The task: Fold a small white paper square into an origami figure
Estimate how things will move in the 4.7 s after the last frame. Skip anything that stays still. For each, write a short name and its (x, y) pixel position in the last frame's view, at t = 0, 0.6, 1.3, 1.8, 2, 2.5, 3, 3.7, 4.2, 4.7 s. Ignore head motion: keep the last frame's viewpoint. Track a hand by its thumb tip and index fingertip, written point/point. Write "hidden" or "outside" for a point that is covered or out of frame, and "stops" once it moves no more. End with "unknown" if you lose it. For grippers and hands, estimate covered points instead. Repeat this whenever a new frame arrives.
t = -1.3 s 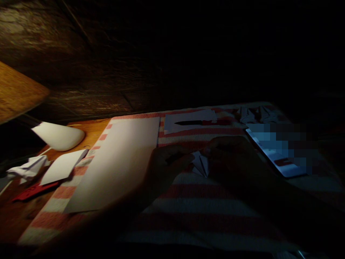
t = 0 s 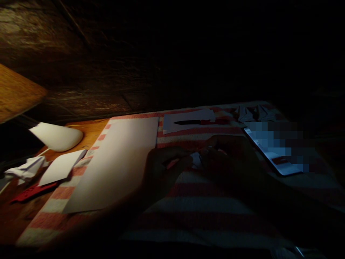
small white folded origami figure: (196, 160) (195, 159) (196, 161) (192, 151) (200, 159) (197, 156) (195, 148) (197, 140) (203, 146) (200, 148)
left hand: (190, 158)/(195, 160) (185, 155)/(189, 160) (194, 159)/(196, 163) (185, 157)/(190, 156) (189, 165)/(194, 168) (184, 162)/(189, 167) (186, 160)/(192, 162) (185, 150)/(184, 146) (184, 158)/(191, 149) (190, 159)/(189, 157)
right hand: (201, 149)/(203, 156) (203, 147)/(205, 155) (199, 154)/(203, 161) (198, 163)/(198, 139) (201, 159)/(195, 140) (212, 145)/(213, 127) (195, 159)/(203, 163) (199, 156)/(196, 145) (196, 157)/(199, 156) (197, 166)/(199, 156)

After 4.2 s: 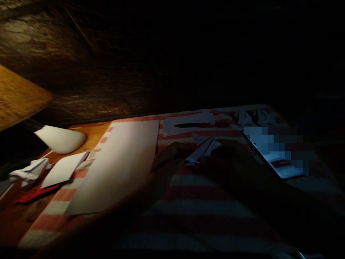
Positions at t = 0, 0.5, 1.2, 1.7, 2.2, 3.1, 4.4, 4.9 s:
left hand: (184, 161)/(191, 152) (190, 162)/(189, 160) (191, 164)/(191, 167) (191, 166)/(192, 165) (197, 168)/(191, 171) (190, 163)/(194, 160) (186, 157)/(185, 156) (190, 159)/(189, 157)
right hand: (196, 160)/(199, 159) (196, 169)/(199, 159) (196, 164)/(202, 165) (194, 162)/(204, 167) (193, 163)/(210, 168) (201, 156)/(208, 161) (196, 159)/(209, 140) (199, 159)/(207, 156)

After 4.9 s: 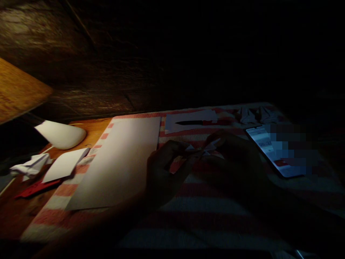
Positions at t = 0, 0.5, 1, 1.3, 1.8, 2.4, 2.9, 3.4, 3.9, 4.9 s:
small white folded origami figure: (204, 150) (203, 152) (202, 160) (201, 159) (201, 151) (200, 148) (198, 148) (200, 145) (201, 150) (201, 145)
left hand: (193, 156)/(191, 154) (195, 156)/(190, 155) (192, 162)/(195, 157) (192, 161)/(197, 158) (192, 158)/(194, 160) (189, 155)/(186, 160) (189, 154)/(185, 158) (191, 154)/(187, 152) (203, 160)/(202, 154) (199, 155)/(197, 148)
right hand: (202, 156)/(209, 153) (204, 157)/(209, 155) (211, 160)/(208, 157) (209, 160)/(209, 157) (201, 157)/(213, 161) (204, 155)/(212, 158) (203, 156)/(218, 146) (200, 153)/(210, 155) (199, 152)/(202, 151) (199, 146)/(208, 152)

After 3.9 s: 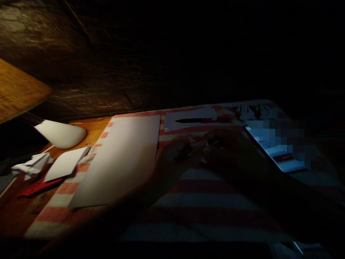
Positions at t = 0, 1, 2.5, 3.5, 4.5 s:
small white folded origami figure: (201, 147) (201, 142) (195, 141) (196, 141) (199, 138)
left hand: (203, 157)/(202, 151) (199, 152)/(197, 145) (192, 150)/(191, 147) (192, 150)/(190, 150) (191, 150)/(186, 143)
right hand: (199, 149)/(201, 147) (199, 143)/(208, 149) (191, 155)/(194, 149) (192, 153)/(199, 157) (198, 150)/(205, 154)

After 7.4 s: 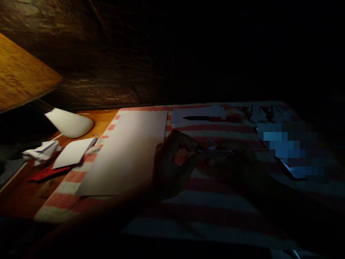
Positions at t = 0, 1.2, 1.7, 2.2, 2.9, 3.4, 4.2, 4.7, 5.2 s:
small white folded origami figure: (215, 151) (213, 144) (213, 145) (206, 144) (209, 142) (208, 145) (201, 139) stops
left hand: (202, 154)/(196, 151) (202, 154)/(199, 151) (211, 151)/(208, 160) (205, 151)/(201, 162) (203, 145)/(201, 146) (208, 152)/(204, 154) (201, 146)/(199, 147) stops
right hand: (206, 161)/(209, 158) (209, 159)/(220, 163) (209, 161)/(216, 166) (216, 142)/(216, 155) (210, 145)/(212, 148) (211, 146)/(221, 153) (201, 156)/(206, 144) (200, 157)/(205, 159) (200, 157)/(203, 158)

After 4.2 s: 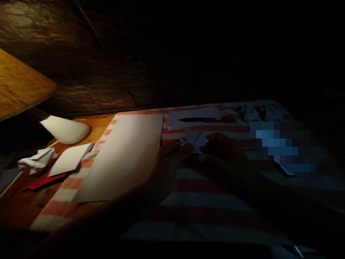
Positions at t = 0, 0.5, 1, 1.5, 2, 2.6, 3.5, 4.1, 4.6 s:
small white folded origami figure: (195, 141) (195, 141) (196, 142) (195, 140) (195, 141) (197, 143) (200, 144) (196, 140) (202, 146)
left hand: (195, 148)/(193, 149) (195, 150)/(195, 148) (196, 150)/(195, 150) (194, 146)/(194, 145) (195, 147)/(193, 147) (197, 151)/(192, 153) (193, 151)/(188, 158) (193, 144)/(192, 146) (200, 148)/(200, 141)
right hand: (195, 157)/(200, 146) (194, 159)/(199, 160) (194, 158)/(198, 159) (195, 156)/(198, 156) (197, 155)/(199, 156) (201, 155)/(205, 156) (202, 155)/(206, 159) (208, 137)/(206, 150) (206, 140)/(212, 142)

